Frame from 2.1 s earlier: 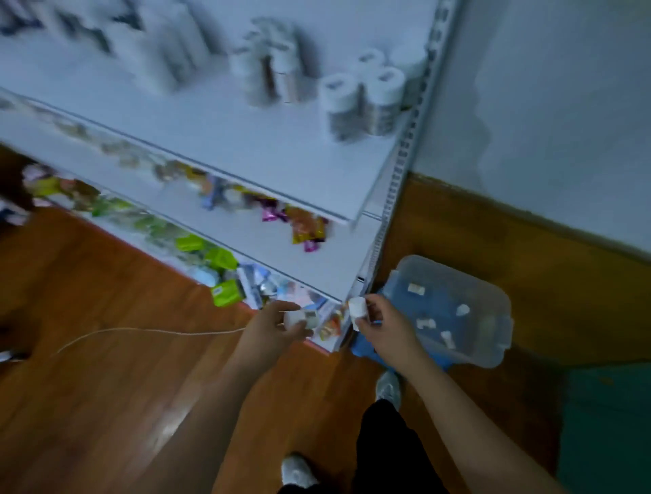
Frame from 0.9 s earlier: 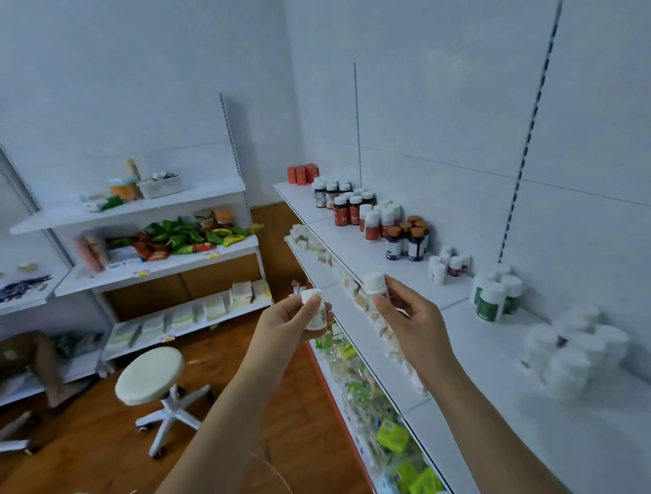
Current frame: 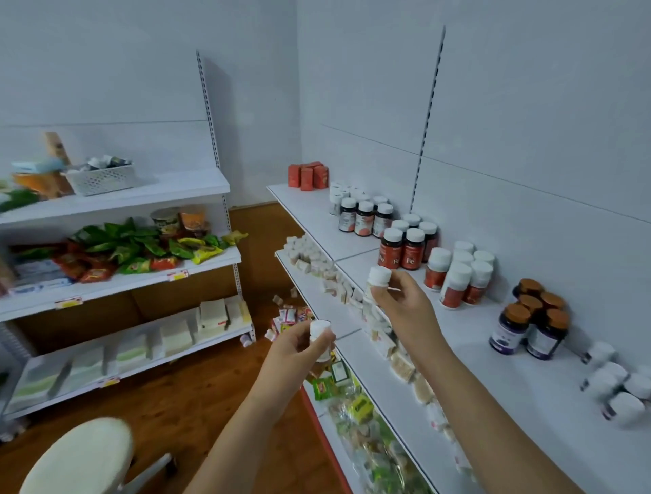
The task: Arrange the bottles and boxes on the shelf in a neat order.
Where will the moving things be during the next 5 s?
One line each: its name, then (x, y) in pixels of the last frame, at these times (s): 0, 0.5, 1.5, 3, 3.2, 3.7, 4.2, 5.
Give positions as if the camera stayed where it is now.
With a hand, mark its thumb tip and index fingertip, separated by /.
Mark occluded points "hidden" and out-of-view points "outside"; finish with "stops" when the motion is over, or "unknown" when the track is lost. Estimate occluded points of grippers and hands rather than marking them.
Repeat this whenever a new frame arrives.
small white bottle: (321, 337) (288, 260) (301, 186) (323, 184) stops
small white bottle with yellow label: (378, 282) (337, 235) (324, 194) (333, 202) (323, 194) (327, 192) (325, 190) (308, 170)
left hand: (332, 330)/(334, 325) (294, 254)/(298, 255) (303, 192)/(305, 186) (317, 200)/(318, 182) (307, 203)/(312, 188) (321, 199)/(322, 194) (327, 194)/(327, 193) (323, 180)/(330, 172)
right hand: (370, 283)/(375, 273) (328, 229)/(329, 223) (316, 184)/(316, 182) (325, 181)/(338, 180) (312, 173)/(325, 173) (309, 209)/(322, 205) (310, 209)/(321, 209) (313, 200)/(325, 198)

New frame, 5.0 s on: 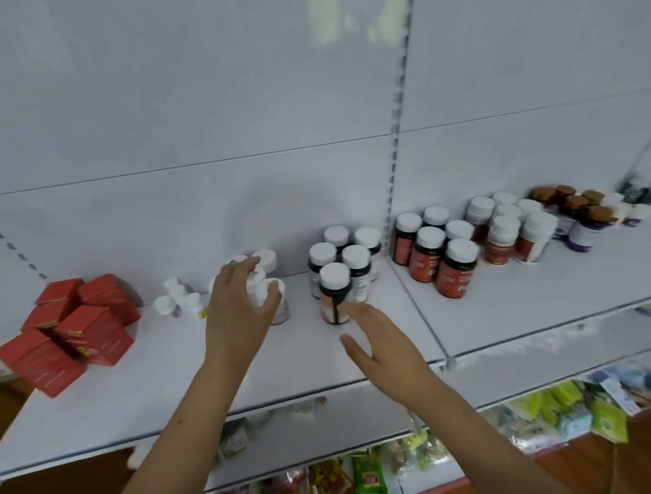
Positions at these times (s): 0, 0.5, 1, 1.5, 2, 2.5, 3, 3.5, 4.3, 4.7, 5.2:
left hand: (272, 286)/(259, 262) outside outside outside outside outside outside outside outside outside outside
right hand: (342, 333)/(338, 306) outside outside outside outside outside outside outside outside outside outside

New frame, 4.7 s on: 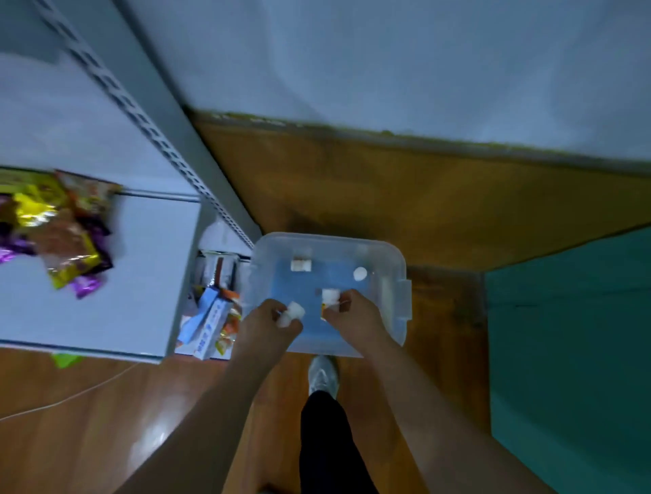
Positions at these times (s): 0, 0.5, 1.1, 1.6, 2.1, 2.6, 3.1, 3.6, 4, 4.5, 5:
small white bottle: (291, 314) outside hidden hidden hidden hidden hidden hidden hidden hidden hidden
small white bottle with yellow label: (330, 301) outside hidden hidden hidden hidden hidden hidden hidden hidden hidden
left hand: (298, 321)/(288, 313) outside unknown
right hand: (323, 310)/(333, 306) outside unknown

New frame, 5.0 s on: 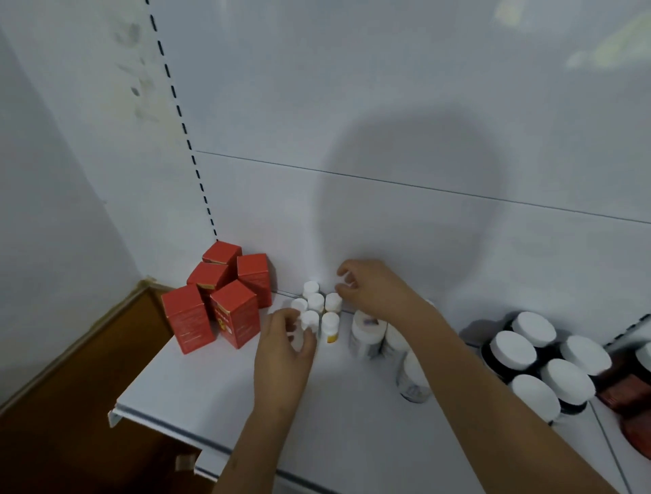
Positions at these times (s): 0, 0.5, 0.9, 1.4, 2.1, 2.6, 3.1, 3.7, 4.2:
small white bottle: (309, 323) (371, 350) hidden hidden hidden hidden hidden hidden hidden
left hand: (312, 328)/(302, 316) (604, 442)/(585, 395) outside unknown
right hand: (336, 285)/(338, 275) (648, 349)/(647, 313) unknown

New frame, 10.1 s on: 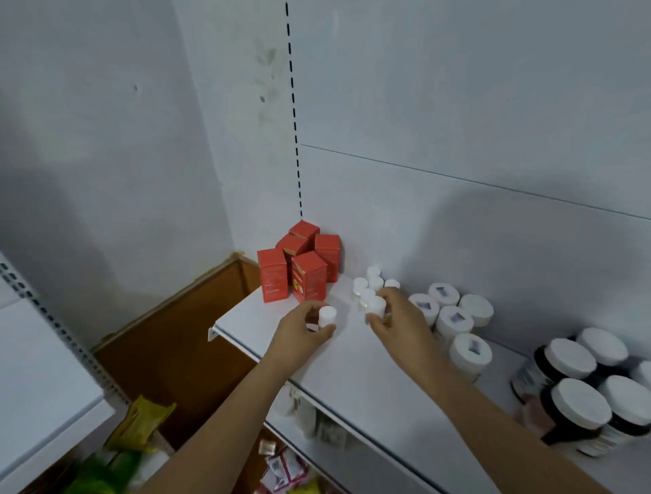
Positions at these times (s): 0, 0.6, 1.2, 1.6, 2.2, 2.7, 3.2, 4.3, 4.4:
small white bottle: (327, 318) (353, 296) stops
red box: (309, 277) (309, 277) (309, 277) (309, 277) (309, 277) (309, 277) (308, 274) (307, 262) (309, 262)
red box: (328, 256) (328, 256) (328, 256) (330, 249) (338, 256) (332, 251) (325, 244) (329, 241) (330, 241)
left hand: (334, 326)/(329, 308) (350, 309)/(354, 282) (301, 242)/(311, 231) (275, 239)/(277, 232) (271, 261)/(272, 243) (280, 282)/(278, 258) (272, 292)/(277, 260) (276, 280)/(287, 259) (276, 283)/(288, 258)
right hand: (371, 314)/(375, 305) (365, 330)/(380, 299) (358, 283)/(365, 264) (329, 253)/(329, 227) (337, 257)/(323, 236) (322, 252)/(331, 242) (310, 242)/(317, 227) (307, 275)/(312, 263) (309, 277)/(317, 261)

